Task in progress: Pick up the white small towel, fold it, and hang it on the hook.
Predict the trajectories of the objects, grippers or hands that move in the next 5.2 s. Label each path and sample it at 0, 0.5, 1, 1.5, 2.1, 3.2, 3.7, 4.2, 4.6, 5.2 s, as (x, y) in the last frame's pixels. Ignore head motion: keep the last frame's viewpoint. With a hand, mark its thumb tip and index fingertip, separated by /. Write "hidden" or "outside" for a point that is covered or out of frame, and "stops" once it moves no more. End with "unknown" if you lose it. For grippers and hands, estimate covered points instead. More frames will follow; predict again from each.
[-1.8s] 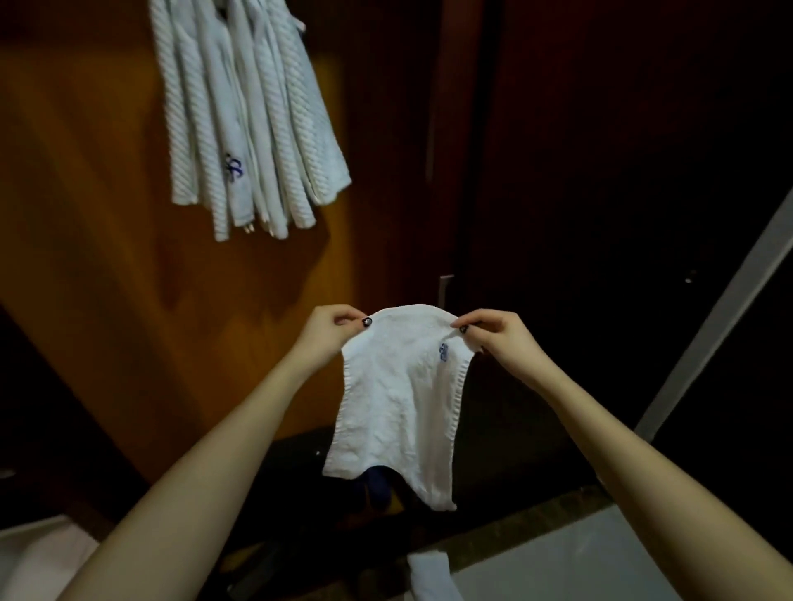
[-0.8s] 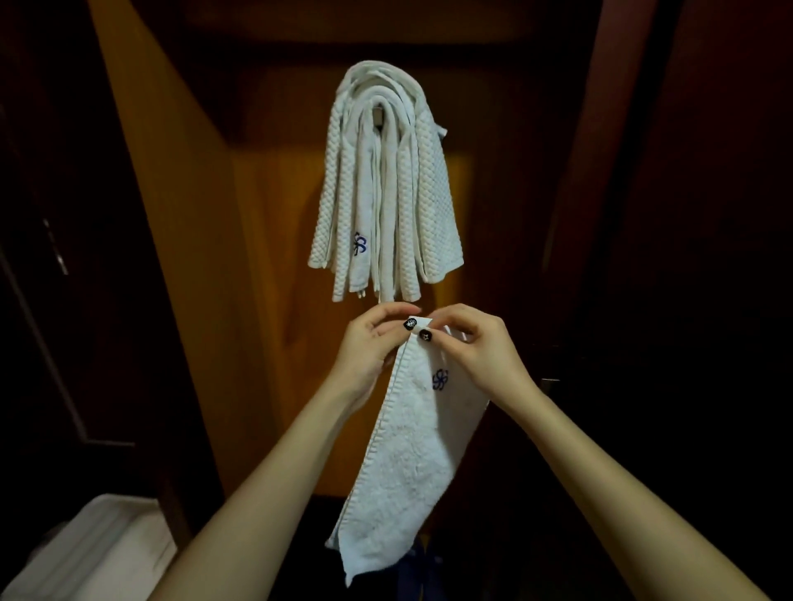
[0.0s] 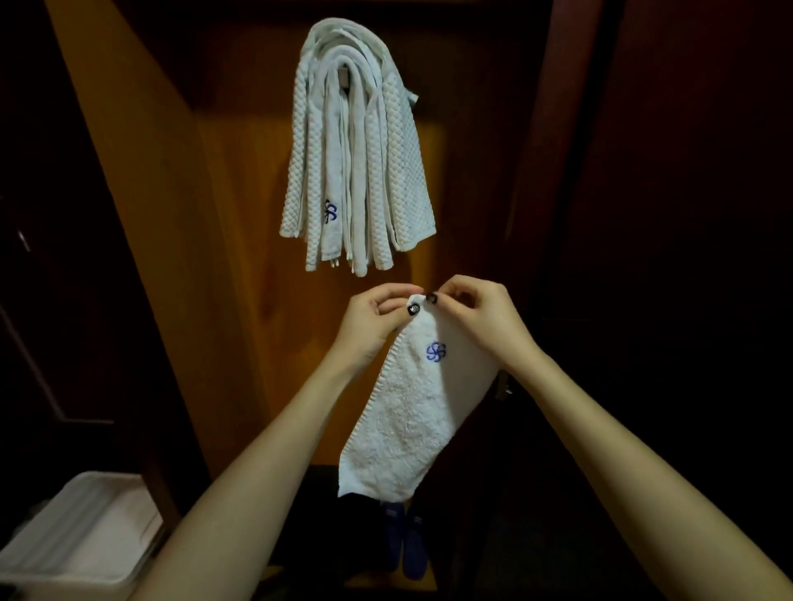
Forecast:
small white towel with blue flower logo: (413, 399) (431, 368) (418, 381) (415, 383) (417, 370) (451, 328) (436, 277) (417, 261) (367, 225) (335, 245)
left hand: (417, 311)/(420, 290) (380, 287)/(395, 277) (412, 304)/(407, 271) (420, 299)/(414, 275) (420, 280)/(429, 268) (438, 260)/(442, 228) (408, 205)/(404, 171) (399, 196)/(381, 150) (344, 162)/(320, 116) (309, 180)/(284, 144)
right hand: (431, 296)/(439, 309) (479, 280)/(494, 291) (484, 276)/(482, 278) (475, 280)/(458, 281) (443, 276)/(440, 274) (451, 271)/(487, 206) (433, 290)/(457, 225) unknown

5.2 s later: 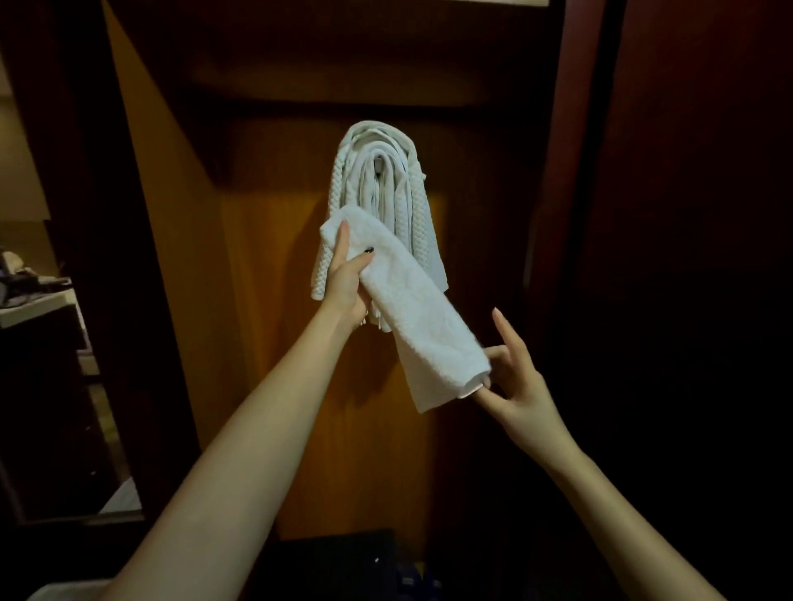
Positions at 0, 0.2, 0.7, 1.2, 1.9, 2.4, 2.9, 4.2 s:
small white towel with blue flower logo: (411, 307) (412, 314) (418, 326) (403, 317) (400, 315) (394, 306) (388, 286) (372, 106)
left hand: (375, 254)/(348, 224) (370, 270)/(339, 243) (374, 290)/(350, 264) (367, 280)/(345, 247) (355, 285)/(331, 267) (340, 281)/(323, 254) (333, 271)/(319, 241) (312, 110)/(308, 87)
right hand: (467, 383)/(490, 313) (488, 362)/(482, 327) (500, 355)/(498, 339) (481, 352)/(456, 340) (481, 336)/(468, 322) (487, 335)/(462, 329) (462, 281)/(462, 288) (437, 104)/(432, 93)

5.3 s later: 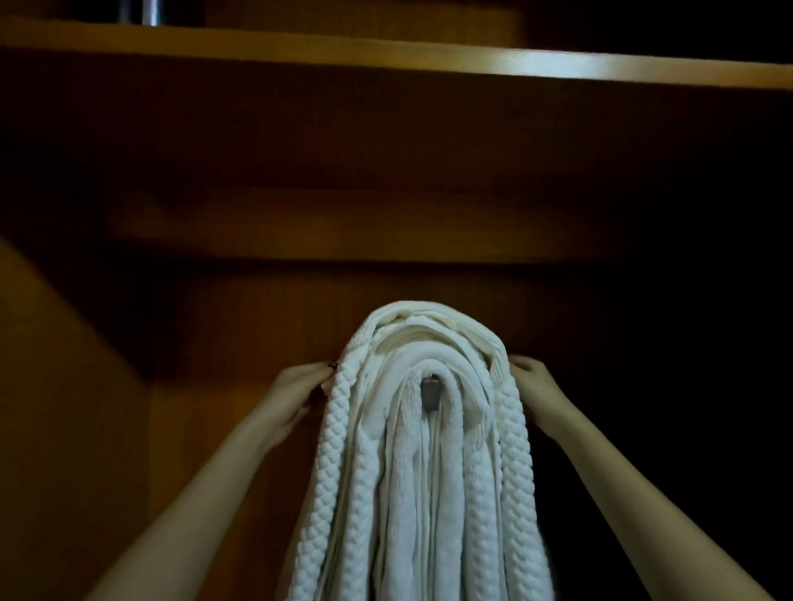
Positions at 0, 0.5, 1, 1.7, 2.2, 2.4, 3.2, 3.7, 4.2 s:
left hand: (335, 371)/(346, 375) (281, 423)/(279, 393) outside unknown
right hand: (492, 366)/(481, 374) (565, 414)/(564, 381) outside unknown

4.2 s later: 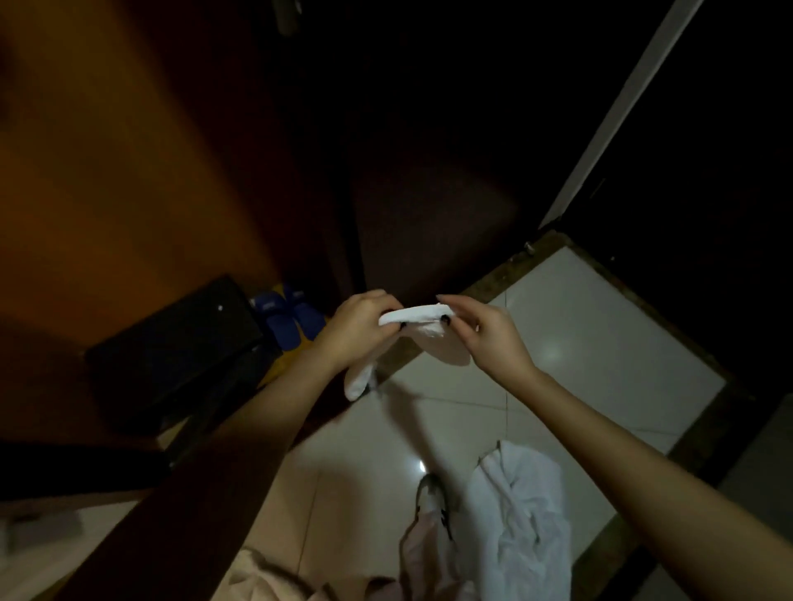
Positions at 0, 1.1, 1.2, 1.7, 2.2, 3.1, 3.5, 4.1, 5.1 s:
small white towel with blue flower logo: (415, 335) outside outside outside outside outside outside outside outside

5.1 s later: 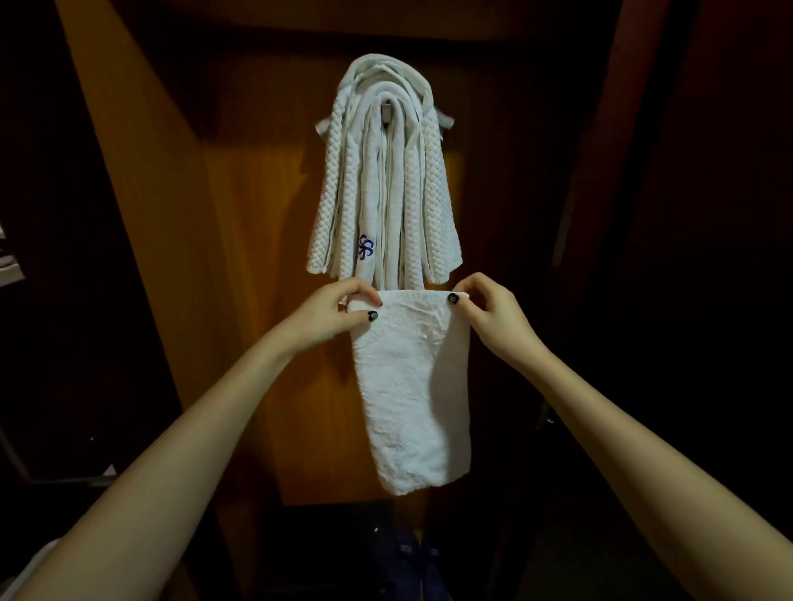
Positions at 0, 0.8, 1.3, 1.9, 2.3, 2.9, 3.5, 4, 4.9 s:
small white towel with blue flower logo: (414, 387) (434, 383) (434, 388) (418, 386) (423, 401) (435, 394) (420, 406) (418, 409) (431, 362)
left hand: (374, 314)/(384, 300) (417, 296)/(420, 297) (428, 313)/(427, 281) (420, 309)/(406, 282) (409, 313)/(394, 287) (415, 310)/(406, 286) (413, 309)/(407, 284) (414, 314)/(401, 271) (433, 293)/(432, 267)
right hand: (453, 294)/(453, 299) (461, 315)/(448, 305) (451, 300)/(443, 292) (440, 309)/(437, 303) (433, 314)/(429, 306) (437, 319)/(428, 305) (427, 314)/(427, 308) (426, 305)/(416, 295) (457, 288)/(465, 255)

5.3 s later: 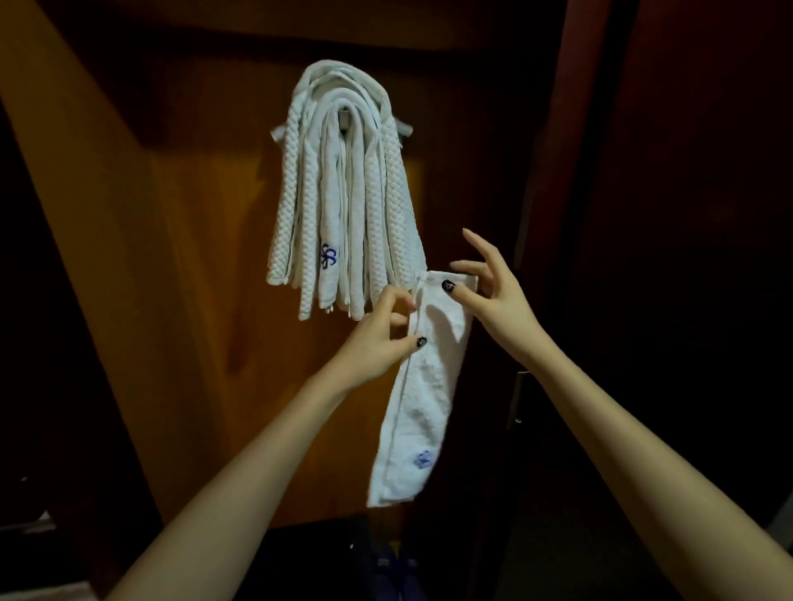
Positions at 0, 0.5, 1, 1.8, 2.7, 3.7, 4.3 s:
small white towel with blue flower logo: (421, 388) (421, 362) (445, 341) (444, 338) (451, 348) (449, 351) (427, 325)
left hand: (423, 337)/(418, 311) (421, 366)/(407, 358) (418, 374)/(417, 372) (396, 368)/(399, 347) (413, 390)/(402, 387) (376, 371)/(375, 377) (339, 336)/(365, 338)
right hand: (446, 285)/(462, 232) (446, 276)/(435, 257) (472, 253)/(462, 235) (513, 270)/(510, 248) (512, 284)/(511, 274) (516, 298)/(515, 289) (504, 288)/(489, 269)

